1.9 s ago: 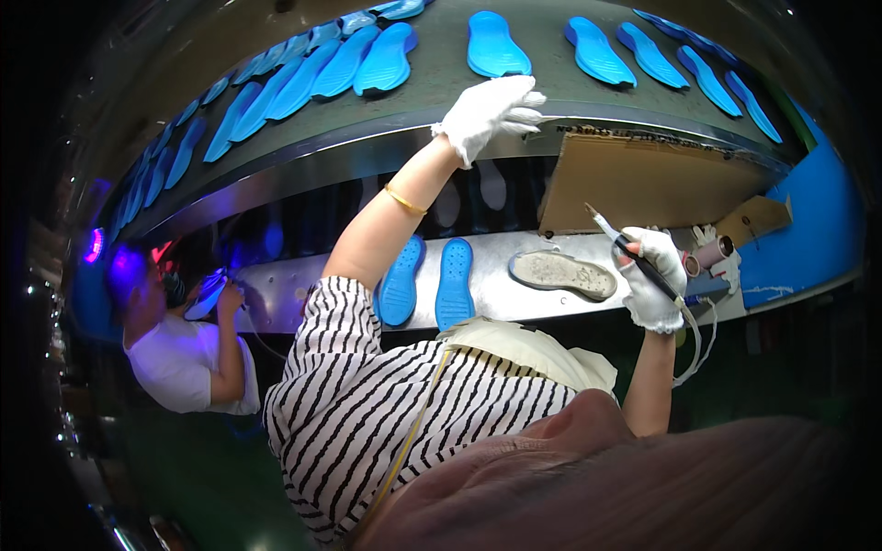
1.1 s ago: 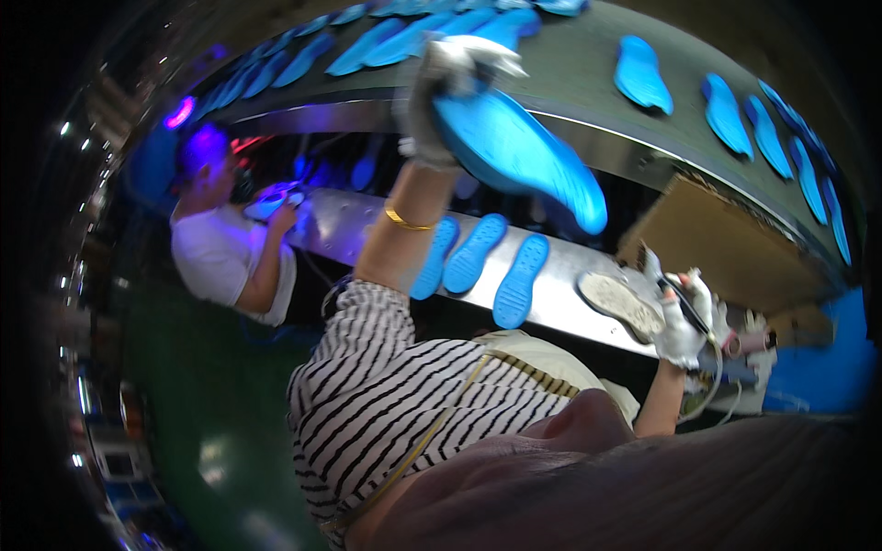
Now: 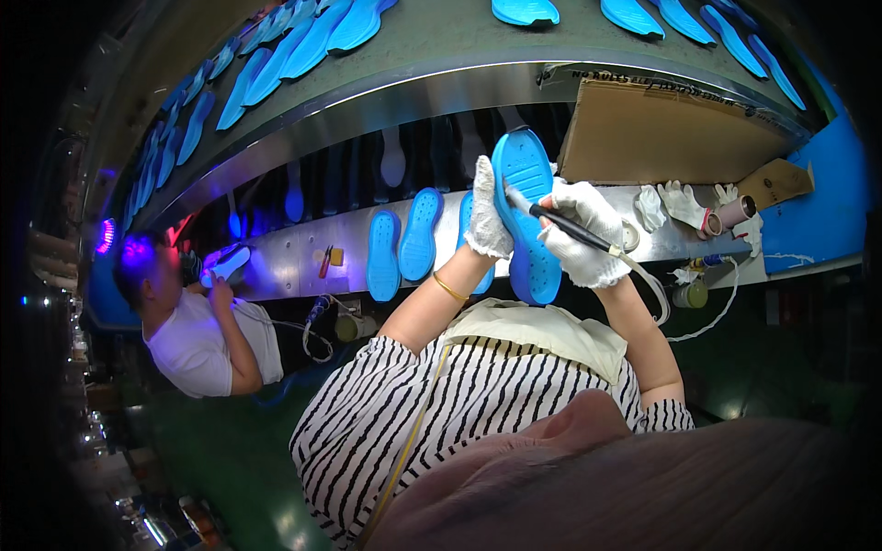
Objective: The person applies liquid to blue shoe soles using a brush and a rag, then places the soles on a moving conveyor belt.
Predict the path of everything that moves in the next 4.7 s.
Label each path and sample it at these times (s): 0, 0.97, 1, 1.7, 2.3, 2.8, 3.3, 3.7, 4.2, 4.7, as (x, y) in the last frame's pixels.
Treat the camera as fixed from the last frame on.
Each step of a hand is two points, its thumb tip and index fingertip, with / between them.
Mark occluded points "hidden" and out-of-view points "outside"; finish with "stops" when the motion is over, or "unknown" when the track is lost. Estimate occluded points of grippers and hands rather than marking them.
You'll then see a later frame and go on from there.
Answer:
black brush with feed tube: (568, 226) (566, 263) (564, 262) (574, 251) (583, 245) (596, 248) (609, 234) (589, 247) (561, 273) (596, 242)
blue shoe sole: (528, 218) (504, 181) (499, 179) (517, 166) (542, 191) (533, 187) (508, 236) (536, 229) (516, 201) (540, 196)
left hand: (475, 158)/(538, 157) (440, 174)/(538, 163) (432, 174)/(534, 160) (447, 163)/(549, 137) (556, 143)/(562, 155) (535, 132)/(552, 153) (492, 184)/(534, 192) (496, 179)/(551, 179) (469, 161)/(531, 161) (474, 178)/(555, 176)
right hand: (545, 227)/(550, 206) (552, 259)/(553, 251) (549, 260)/(550, 254) (555, 261)/(555, 250) (565, 259)/(562, 251) (581, 255)/(583, 249) (590, 232)/(598, 216) (568, 243)/(573, 230) (544, 268)/(545, 254) (576, 244)/(579, 232)

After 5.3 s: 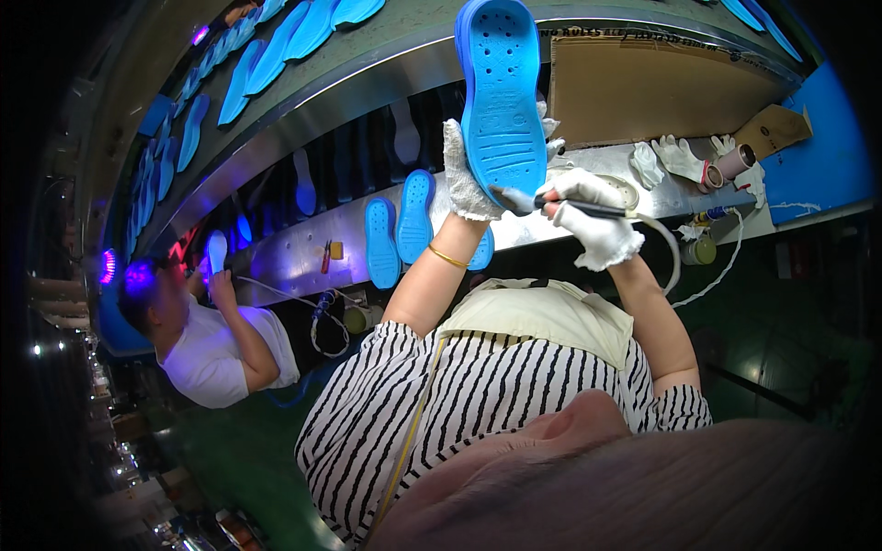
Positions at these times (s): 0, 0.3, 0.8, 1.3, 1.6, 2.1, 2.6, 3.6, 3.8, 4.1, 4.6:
black brush with feed tube: (572, 205) (578, 207) (575, 209) (588, 196) (596, 199) (581, 191) (572, 169) (590, 134) (586, 196) (571, 228) (636, 193)
blue shoe sole: (502, 99) (513, 102) (545, 117) (561, 151) (553, 133) (524, 119) (530, 132) (514, 135) (506, 134) (497, 101) outside
left hand: (441, 121)/(521, 96) (442, 109)/(526, 95) (487, 96)/(552, 109) (534, 113)/(560, 140) (505, 104)/(554, 129) (471, 115)/(541, 111) (482, 124)/(536, 119) (462, 130)/(514, 132) (458, 130)/(505, 126) (436, 104)/(497, 97) outside
right hand: (549, 213)/(550, 200) (557, 216)/(555, 207) (561, 218)/(561, 207) (574, 215)/(567, 201) (582, 211)/(578, 197) (559, 190)/(560, 178) (554, 161)/(555, 152) (580, 144)/(578, 135) (576, 196)/(573, 190) (569, 223)/(560, 213) (610, 189)/(622, 185)

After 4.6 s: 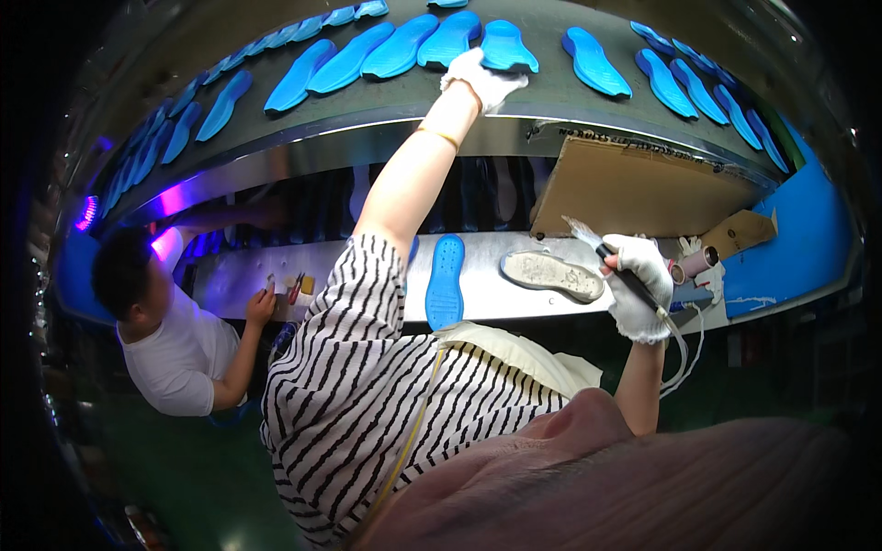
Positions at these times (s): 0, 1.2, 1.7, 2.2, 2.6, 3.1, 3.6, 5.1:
black brush with feed tube: (623, 271) (603, 261) (605, 259) (592, 257) (582, 255) (564, 281) (570, 307) (564, 307)
blue shoe sole: (507, 47) (527, 62) (527, 62) (527, 62) (527, 62) hidden hidden hidden
blue shoe sole: (449, 37) (333, 63) (340, 133) (517, 265) (553, 271) (535, 266) (530, 267) (544, 263)
left hand: (507, 58)/(510, 59) (336, 100)/(336, 86) (233, 92)/(279, 95) (470, 207)/(533, 220) (508, 220)/(549, 220) (481, 206)/(540, 217) (487, 242)/(535, 251) (555, 210)/(558, 213)
right hand: (601, 267)/(613, 263) (590, 262)/(598, 253) (587, 259)/(595, 243) (574, 256)/(579, 240) (562, 246)/(574, 230) (545, 282)/(551, 267) (551, 308)/(556, 299) (545, 322)/(546, 312)

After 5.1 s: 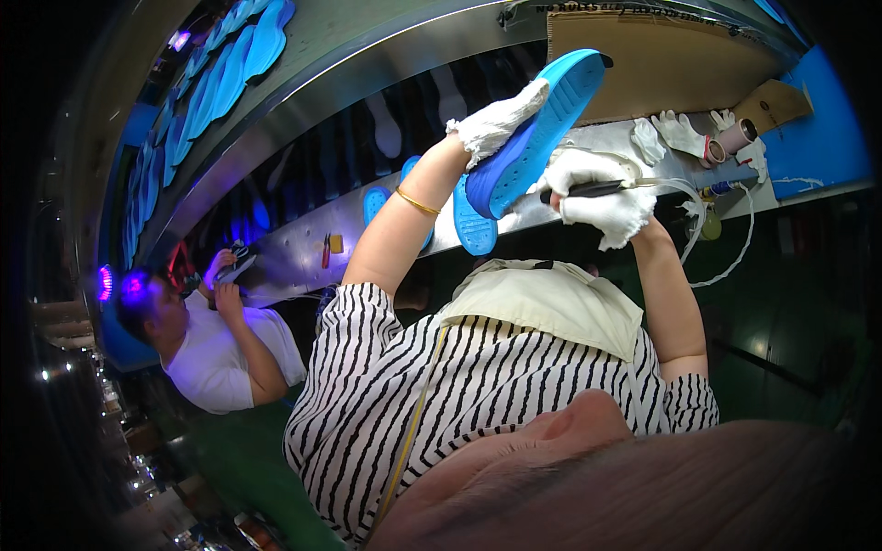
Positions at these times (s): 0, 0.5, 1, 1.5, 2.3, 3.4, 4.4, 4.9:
black brush with feed tube: (582, 190) (592, 179) (599, 159) (589, 157) (589, 161) (559, 171) (555, 168) (572, 169)
blue shoe sole: (537, 135) (521, 134) (492, 153) (526, 159) (512, 115) (476, 74) (535, 123) (540, 114)
left hand: (546, 85)/(556, 92) (525, 80)/(542, 86) (459, 114)/(514, 123) (483, 123)/(537, 122) (439, 114)/(528, 96) (409, 79)/(498, 56) (503, 82)/(533, 109) (487, 82)/(532, 102)
right hand: (563, 210)/(562, 199) (577, 191)/(574, 184) (581, 158)/(587, 143) (560, 160)/(567, 142) (566, 161)/(568, 148) (538, 188)/(538, 175) (543, 187)/(539, 175) (556, 182)/(554, 168)

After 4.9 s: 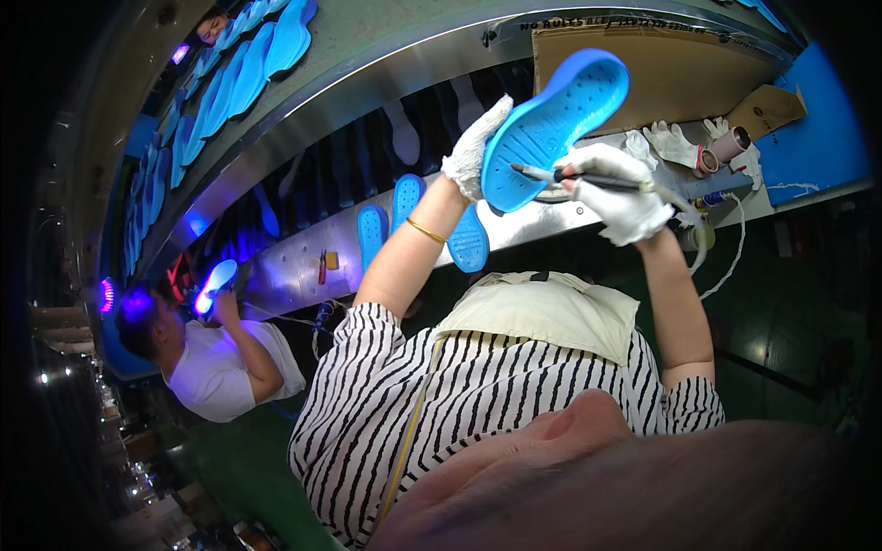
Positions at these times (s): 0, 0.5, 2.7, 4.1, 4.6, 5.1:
black brush with feed tube: (584, 178) (559, 194) (630, 192) (590, 171) (579, 176) (546, 242)
blue shoe sole: (551, 128) (541, 124) outside outside hidden hidden
blue shoe sole: (289, 37) (289, 37) (289, 37) (493, 215) (524, 201) (497, 208)
left hand: (501, 98)/(543, 117) (494, 111)/(553, 114) outside (433, 144)/(509, 142) (460, 144)/(523, 134) (423, 151)/(508, 141)
right hand: (570, 191)/(567, 177) (547, 192)/(548, 180) (613, 192)/(624, 177) (570, 171)/(577, 154) (548, 184)/(556, 159) (533, 242)/(533, 229)

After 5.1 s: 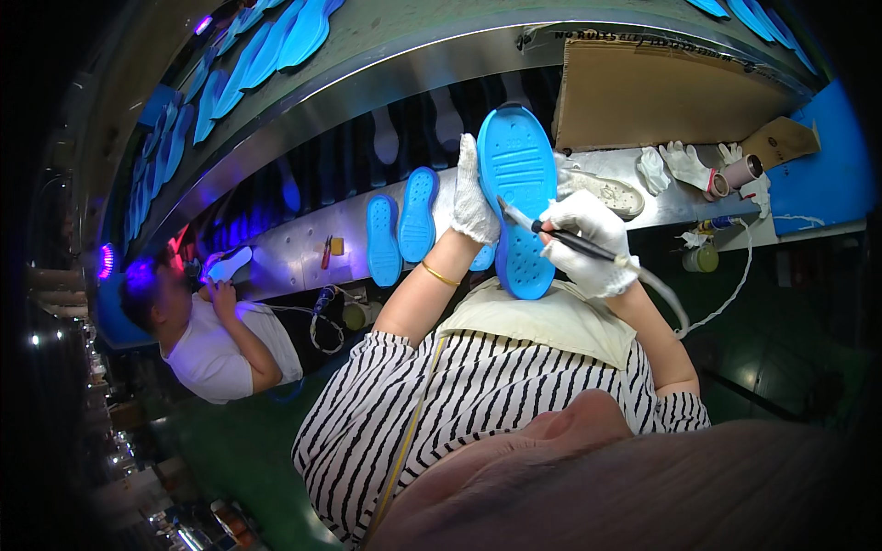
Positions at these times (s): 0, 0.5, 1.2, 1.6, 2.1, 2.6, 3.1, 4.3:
black brush with feed tube: (565, 238) (588, 215) (586, 215) (588, 221) (581, 209) (608, 209) (627, 186) (602, 208)
blue shoe sole: (520, 201) (513, 163) (478, 125) (532, 126) (540, 152) (525, 135) (536, 195) (530, 164)
left hand: (452, 137)/(536, 138) (447, 156)/(544, 148) (402, 138)/(517, 93) (482, 104)/(562, 106) (553, 105)/(560, 121) (502, 88)/(542, 100) (510, 155)/(554, 163) (457, 135)/(549, 127)
right hand: (552, 237)/(554, 224) (565, 221)/(570, 212) (566, 226)/(572, 215) (576, 234)/(576, 224) (570, 226)/(570, 218) (602, 221)/(600, 212) (606, 181)/(615, 168) (580, 209)/(585, 195)

